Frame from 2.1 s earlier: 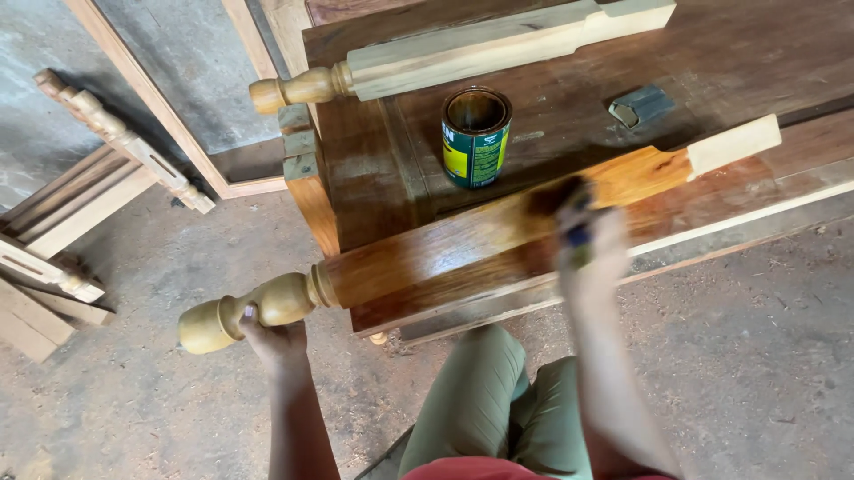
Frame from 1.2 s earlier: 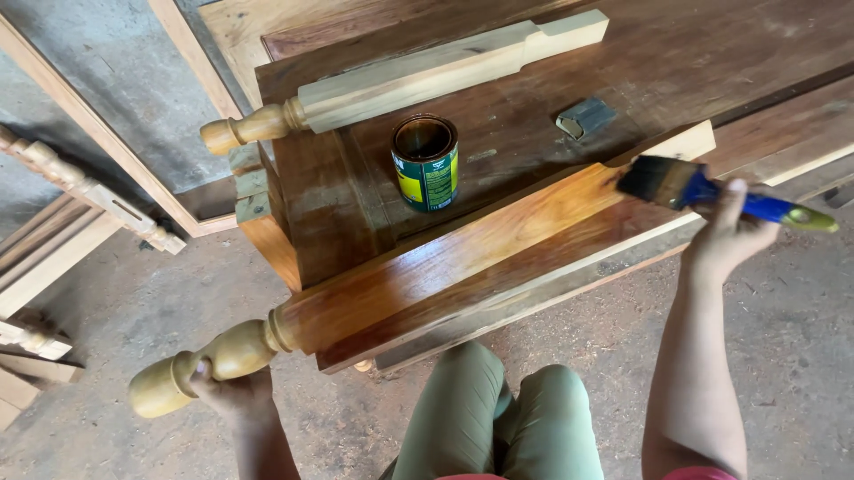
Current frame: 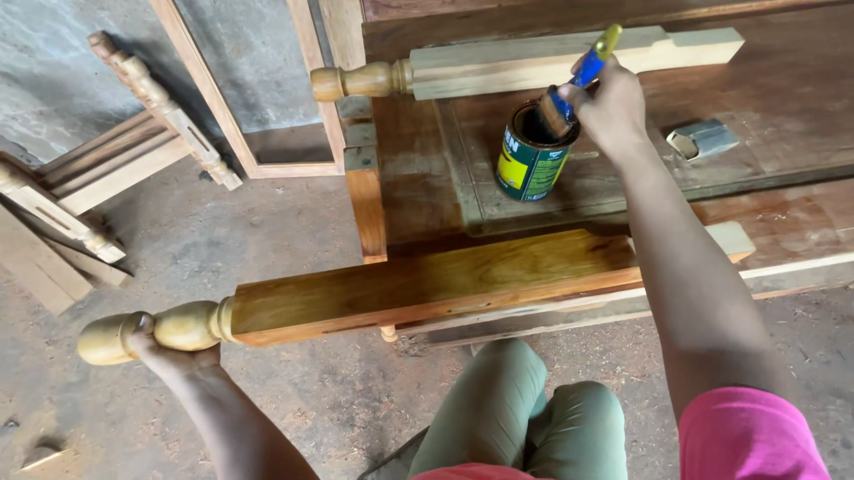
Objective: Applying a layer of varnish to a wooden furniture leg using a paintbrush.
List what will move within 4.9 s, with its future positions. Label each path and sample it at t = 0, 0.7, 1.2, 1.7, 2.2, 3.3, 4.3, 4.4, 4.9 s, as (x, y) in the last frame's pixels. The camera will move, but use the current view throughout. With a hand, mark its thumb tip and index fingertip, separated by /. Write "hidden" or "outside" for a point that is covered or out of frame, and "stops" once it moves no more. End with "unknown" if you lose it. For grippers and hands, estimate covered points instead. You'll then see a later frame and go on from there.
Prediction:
blue-handled paintbrush: (579, 83) (561, 79) (562, 64) (548, 75) (569, 73) (784, 197) (712, 205) (727, 207) (714, 207)
left hand: (145, 320)/(147, 312) (141, 315)/(174, 295) (144, 317)/(172, 295) (145, 317)/(172, 294) (142, 318)/(170, 295) (142, 318)/(163, 296) (142, 328)/(161, 303) (141, 328)/(161, 302) (149, 324)/(173, 304)
right hand: (563, 90)/(582, 71) (547, 93)/(563, 78) (551, 73)/(566, 64) (539, 88)/(569, 68) (558, 84)/(584, 64) (794, 182)/(802, 177) (726, 187)/(731, 183) (740, 187)/(744, 186) (727, 192)/(732, 187)

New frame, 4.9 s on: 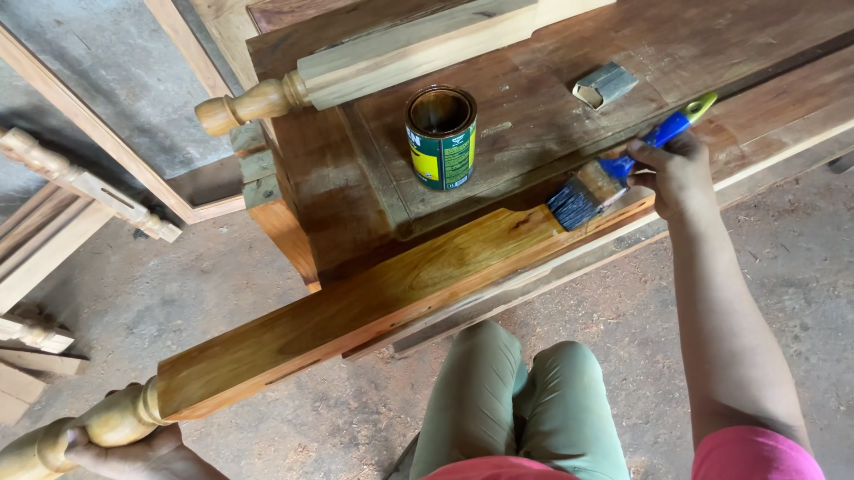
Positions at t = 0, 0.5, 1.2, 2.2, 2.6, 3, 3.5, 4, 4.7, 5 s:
blue-handled paintbrush: (630, 160) (734, 137) (731, 120) (723, 134) (737, 131) (740, 108) (649, 133) (585, 181) (606, 225) (624, 217)
left hand: (74, 440)/(103, 406) (66, 447)/(94, 408) (64, 448)/(85, 417) (67, 452)/(90, 418) (61, 453)/(83, 422) (62, 459)/(92, 424) (70, 458)/(126, 432) (65, 439)/(83, 412) (66, 446)/(88, 411) (63, 447)/(83, 412)
right hand: (637, 143)/(641, 137) (740, 125)/(756, 112) (731, 113)/(743, 102) (728, 121)/(739, 106) (742, 118)/(756, 112) (747, 100)/(766, 81) (644, 129)/(656, 139) (570, 181)/(578, 172) (604, 222)/(627, 209) (605, 222)/(620, 204)

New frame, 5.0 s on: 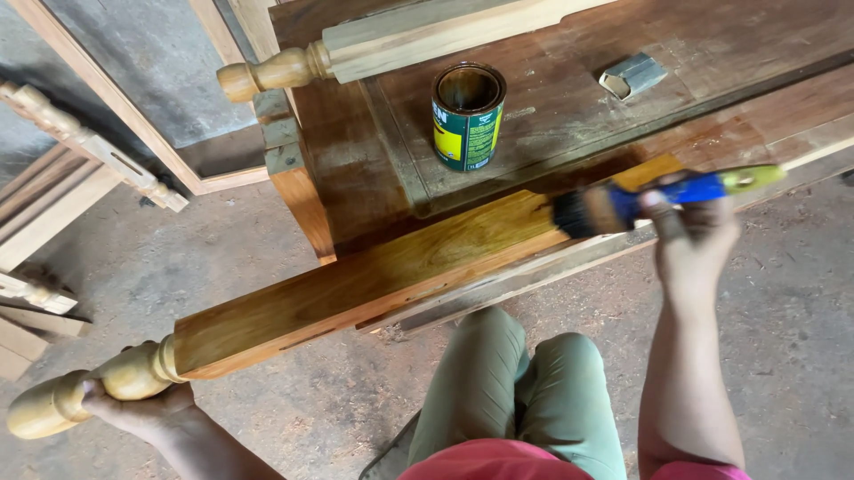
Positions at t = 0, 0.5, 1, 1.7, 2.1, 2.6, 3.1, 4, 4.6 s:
blue-handled paintbrush: (660, 197) (716, 175) (701, 167) (656, 155) (672, 153) (704, 156) (789, 135) (795, 239) (424, 228)
left hand: (85, 391)/(103, 361) (87, 390)/(114, 355) (84, 390)/(109, 357) (89, 394)/(110, 366) (92, 401)/(129, 370) (97, 397)/(115, 370) (94, 399)/(107, 368) (75, 401)/(93, 358) (96, 407)/(113, 351)
right hand: (641, 201)/(658, 183) (707, 165)/(729, 154) (692, 164)/(716, 151) (669, 137)/(677, 131) (677, 139)/(685, 132) (705, 141)/(713, 132) (801, 122)/(821, 106) (843, 255)/(831, 240) (426, 216)/(440, 199)

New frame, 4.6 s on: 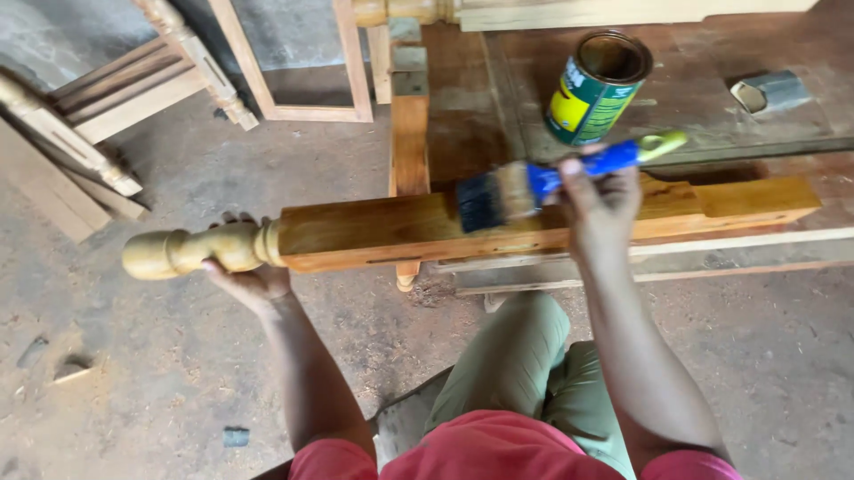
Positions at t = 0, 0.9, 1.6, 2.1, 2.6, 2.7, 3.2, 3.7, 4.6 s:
varnished wooden furniture leg: (460, 232) (469, 223) (464, 241) (470, 226) (454, 211) (456, 213) (454, 208) (438, 217) (447, 229)
blue-handled paintbrush: (567, 175) (617, 185) (528, 175) (621, 100) (702, 35) (717, 23) (660, 37) (636, 49) (636, 49)
left hand: (202, 263)/(221, 218) (230, 261)/(238, 219) (237, 252)/(243, 227) (239, 245)/(244, 221) (244, 232)/(248, 211) (248, 229)/(252, 209) (248, 227)/(252, 204) (243, 228)/(251, 209) (237, 251)/(250, 225)
right hand: (570, 163)/(588, 152) (620, 177)/(642, 171) (532, 165)/(552, 155) unknown

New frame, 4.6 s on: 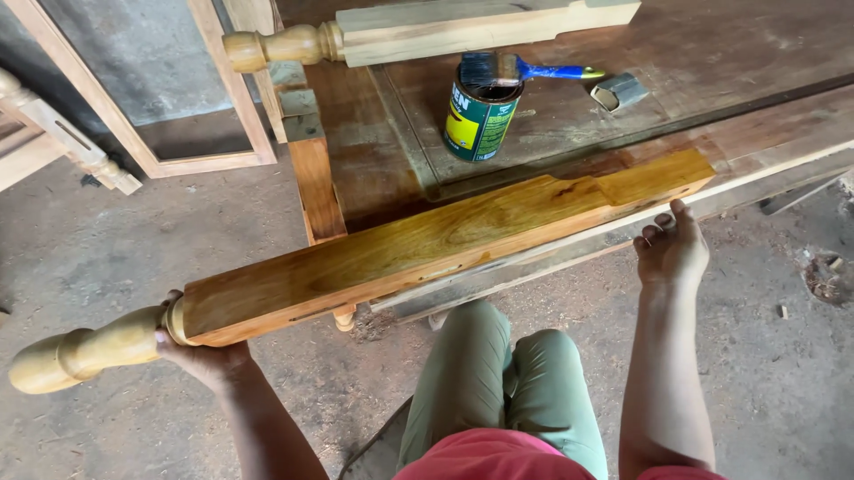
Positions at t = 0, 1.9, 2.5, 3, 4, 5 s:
varnished wooden furniture leg: (387, 260) (400, 232) (375, 248) (298, 292) (319, 313) (348, 244)
left hand: (157, 333)/(166, 300) (294, 359)/(313, 342) (299, 401)/(326, 367) (286, 367)/(297, 362) (308, 319)/(250, 293) (335, 227)/(312, 199)
right hand: (694, 211)/(677, 201) (589, 107)/(567, 127) (441, 201)/(353, 191) (313, 304)/(281, 241) (303, 354)/(291, 307) (333, 239)/(316, 214)

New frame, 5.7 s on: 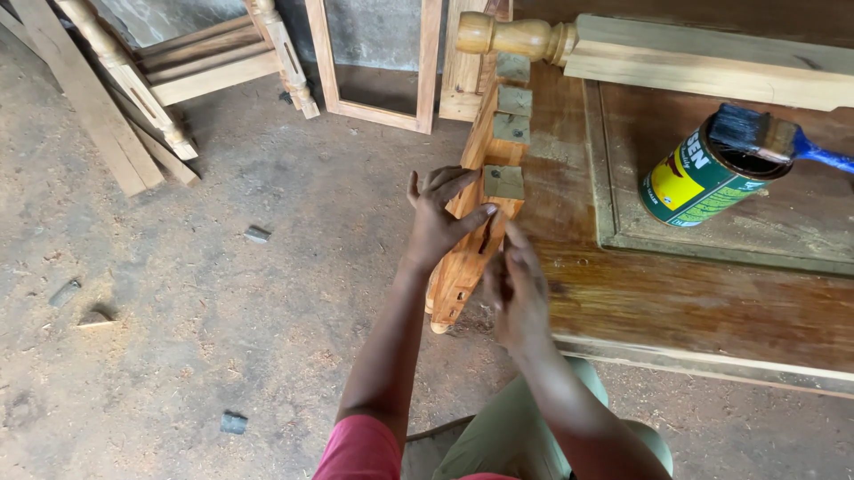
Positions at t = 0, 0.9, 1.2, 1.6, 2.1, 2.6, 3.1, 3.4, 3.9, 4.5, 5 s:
pale unvarnished wooden furniture leg: (701, 61) (701, 61) (701, 61) (701, 61) (701, 61) (683, 58) (724, 15) outside outside outside outside
left hand: (495, 212)/(479, 176) (408, 141)/(417, 139) (403, 71)/(413, 90) (432, 37)/(426, 41) (435, 13)/(430, 28) (452, 31)/(455, 44) outside outside outside outside (754, 463)/(768, 420)
right hand: (517, 256)/(502, 223) (772, 313)/(774, 303) (766, 308)/(768, 302) (733, 314)/(734, 312) (719, 341)/(721, 339) (716, 327)/(721, 327) (712, 314)/(728, 305) (712, 302)/(723, 290) (696, 295)/(693, 282) (837, 396)/(813, 372) outside

